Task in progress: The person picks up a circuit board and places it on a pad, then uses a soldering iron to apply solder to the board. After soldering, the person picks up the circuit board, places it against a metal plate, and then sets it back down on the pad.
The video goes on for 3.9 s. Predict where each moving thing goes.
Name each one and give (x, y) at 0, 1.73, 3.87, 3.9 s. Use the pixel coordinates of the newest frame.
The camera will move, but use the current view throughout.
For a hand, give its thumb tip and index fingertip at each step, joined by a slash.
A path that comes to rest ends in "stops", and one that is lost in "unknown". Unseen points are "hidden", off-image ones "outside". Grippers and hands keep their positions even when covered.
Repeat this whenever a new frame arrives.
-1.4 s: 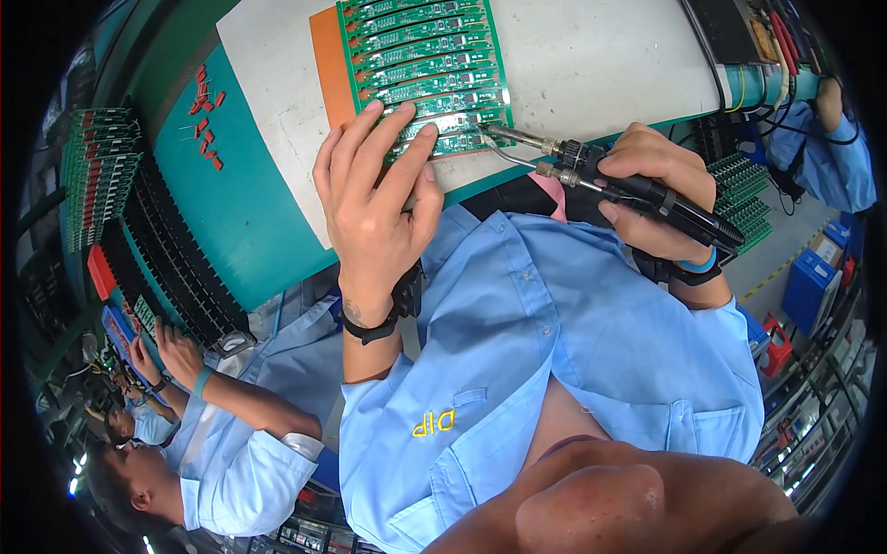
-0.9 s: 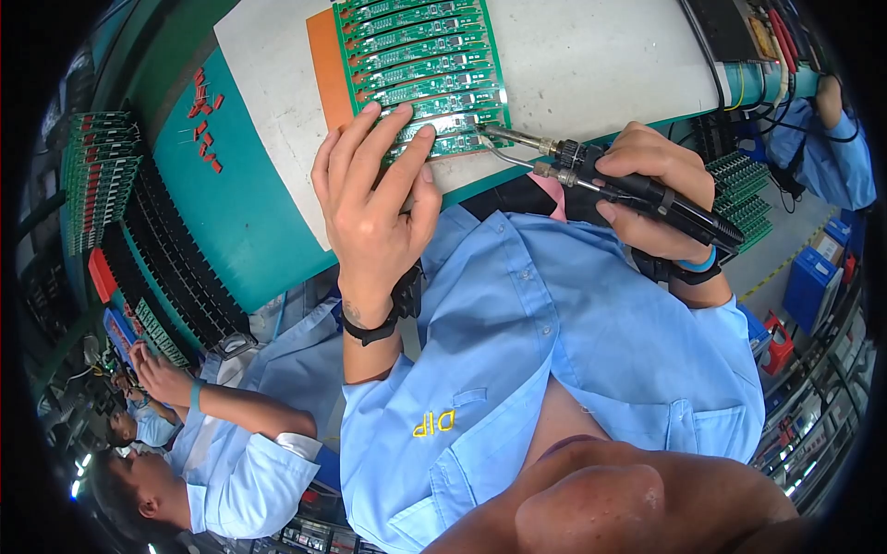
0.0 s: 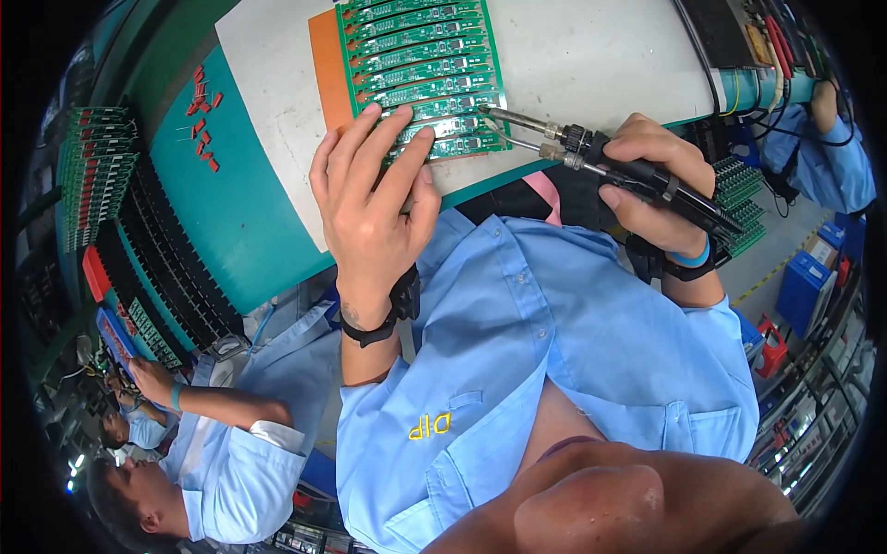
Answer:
black soldering iron with solder feeder: (624, 166) (620, 164) (623, 136) (623, 134)
metal plate with orange padded side: (373, 75) (373, 75) (379, 101) (379, 100)
left hand: (417, 166)/(427, 136) (418, 168)/(427, 136) (391, 73)/(382, 22) (392, 73)/(382, 21)
right hand: (605, 194)/(610, 148) (599, 190)/(602, 141) (605, 168)/(607, 117) (604, 166)/(606, 115)

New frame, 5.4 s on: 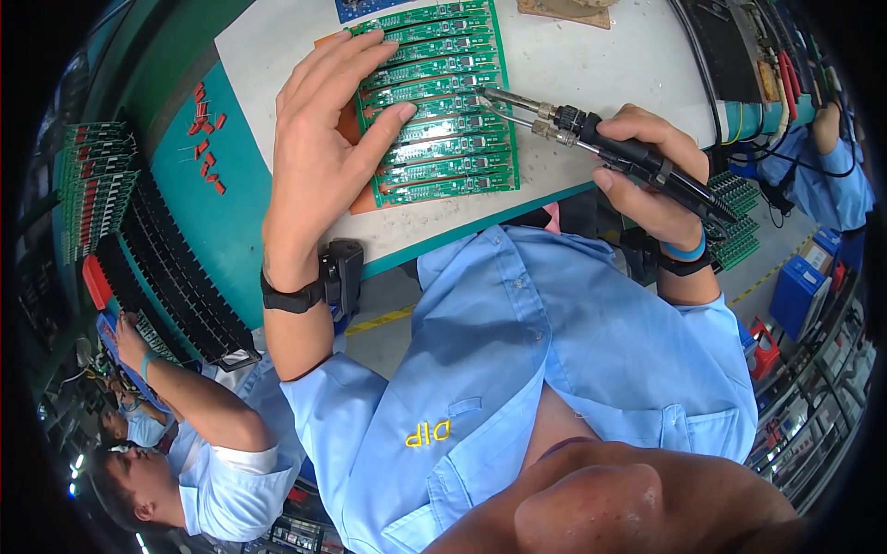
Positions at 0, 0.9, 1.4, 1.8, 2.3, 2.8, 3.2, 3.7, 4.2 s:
black soldering iron with solder feeder: (617, 150) (613, 148) (676, 114) (618, 145) (637, 130) (627, 129) (613, 132) (668, 79) (679, 69)
right hand: (597, 174)/(598, 128) (596, 176)/(600, 128) (635, 126)/(657, 84) (598, 170)/(602, 126) (609, 158)/(622, 110) (608, 147)/(617, 98) (595, 155)/(595, 109) (647, 107)/(659, 65) (664, 86)/(671, 51)

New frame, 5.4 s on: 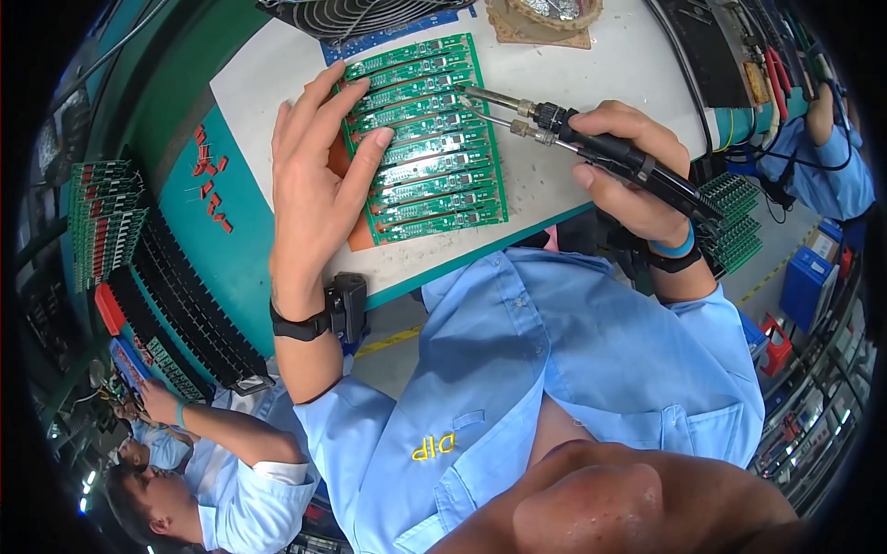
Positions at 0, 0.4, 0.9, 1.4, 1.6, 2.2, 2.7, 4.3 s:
green circuit board panel: (425, 138) (425, 140) (423, 138) (425, 139) (423, 137) (431, 138) (428, 139) (447, 167)
black soldering iron with solder feeder: (599, 148) (592, 141) (594, 143) (644, 91) (635, 91) (634, 162) (629, 145) (615, 171)
metal plate with orange padded side: (380, 166) (380, 166) (380, 166) (380, 166) (380, 166) (380, 166) (380, 166) (403, 185)
left hand: (380, 133)/(366, 85) (385, 133)/(369, 89) (383, 134)/(366, 87) (399, 117)/(374, 52) (398, 101)/(385, 44) (401, 105)/(394, 48) (398, 105)/(392, 48) (435, 135)/(438, 84)
right hand: (580, 172)/(571, 123) (574, 167)/(565, 116) (577, 166)/(563, 115) (604, 106)/(628, 50) (599, 111)/(620, 54) (607, 185)/(616, 129) (603, 164)/(614, 114) (592, 195)/(589, 146)

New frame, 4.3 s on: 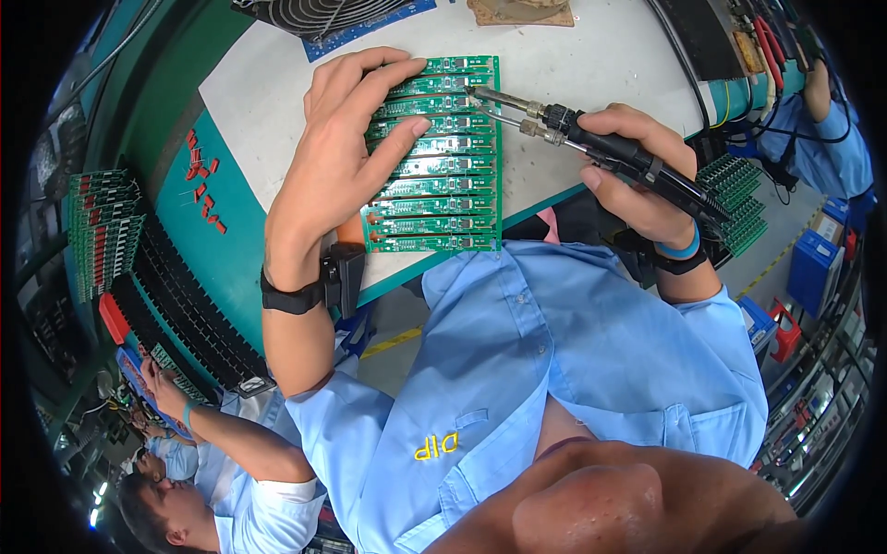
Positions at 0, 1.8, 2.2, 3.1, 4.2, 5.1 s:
green circuit board panel: (434, 154) hidden hidden (433, 153) (257, 172) hidden
black soldering iron with solder feeder: (607, 147) hidden (606, 125) (642, 69) (640, 64) outside

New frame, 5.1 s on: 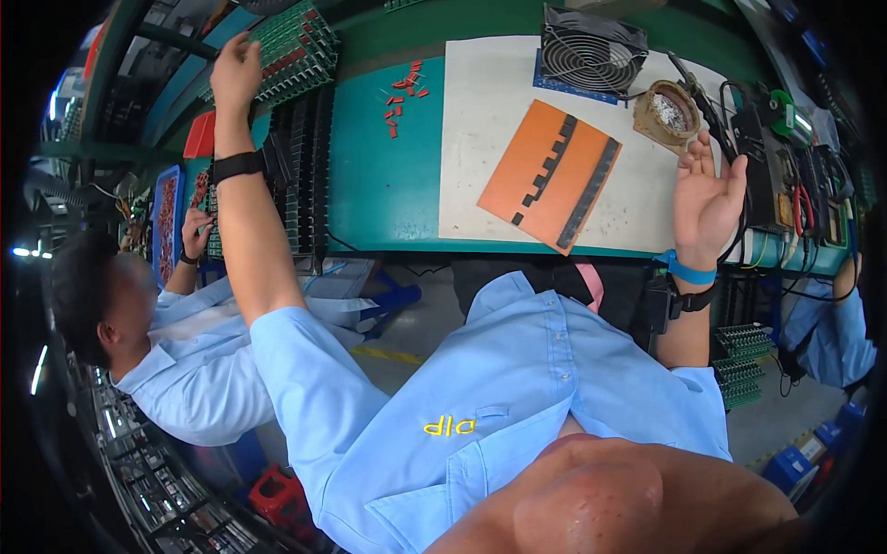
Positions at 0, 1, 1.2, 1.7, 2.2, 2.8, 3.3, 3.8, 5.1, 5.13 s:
metal plate with orange padded side: (550, 176) (556, 175) (577, 206) (630, 185) (590, 166) (579, 168) (660, 166) (613, 191) (575, 163) (575, 163)
green circuit board panel: (274, 58) (325, 62) (398, 77) (446, 115) (534, 173) (548, 178) (542, 180) (500, 207) (553, 254) (553, 255)
small red capacitor: hidden hidden hidden (386, 75) (494, 109) (494, 108) (494, 107) (464, 132) (557, 175) (557, 175)
left hand: (251, 38)/(241, 34) (280, 42)/(287, 37) (339, 62)/(349, 57) (393, 130)/(396, 119) (487, 178)/(489, 158) (502, 180)/(508, 156) (483, 183)/(489, 159) (430, 204)/(435, 183) (507, 221)/(521, 208) (507, 221)/(521, 208)
right hand: (737, 158)/(718, 143) (533, 239)/(537, 197) (566, 273)/(572, 225) (649, 244)/(647, 202) (614, 175)/(629, 134) (594, 183)/(619, 130) (679, 179)/(675, 145) (639, 196)/(655, 159) (563, 175)/(550, 163) (563, 175)/(551, 164)

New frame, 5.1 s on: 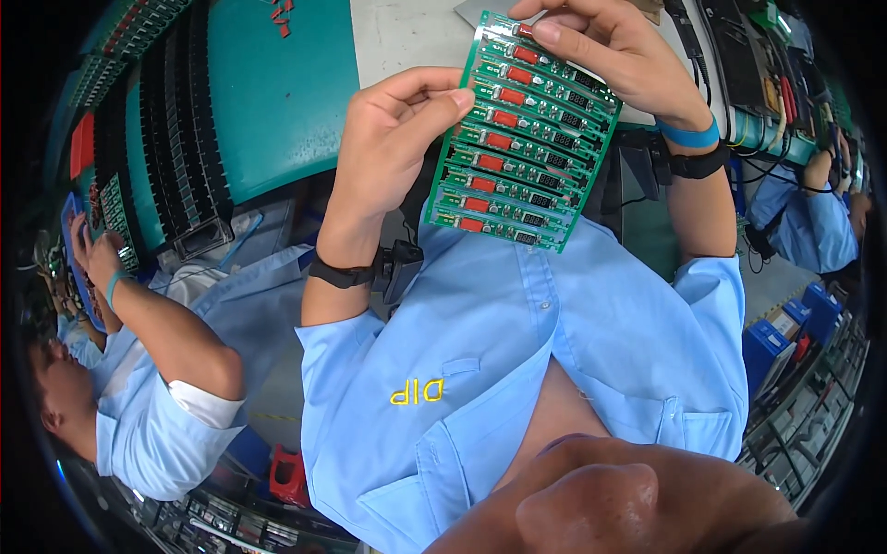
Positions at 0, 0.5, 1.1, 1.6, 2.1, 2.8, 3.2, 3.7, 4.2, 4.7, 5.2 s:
green circuit board panel: (524, 136) (526, 130) (527, 124) (530, 122) (531, 125) (521, 130) (533, 143) (452, 109) (420, 115) (421, 141) (376, 159)
small red capacitor: (527, 30) (527, 26) (528, 22) (527, 20) (527, 27) (523, 38) (564, 33) hidden hidden hidden hidden
left hand: (462, 96)/(476, 80) (464, 86)/(479, 73) (468, 83)/(483, 70) (466, 86)/(475, 71) (468, 92)/(477, 73) (449, 97)/(458, 78) (449, 98)/(460, 82) (366, 93)/(383, 73) (336, 104)/(350, 81) (343, 144)/(349, 121) (307, 182)/(309, 159)
right hand: (539, 28)/(513, 19) (543, 33)/(516, 16) (536, 36)/(533, 15) (543, 24)/(542, 15) (541, 25)/(536, 34) (527, 45)/(533, 38) (565, 42)/(558, 37) unknown

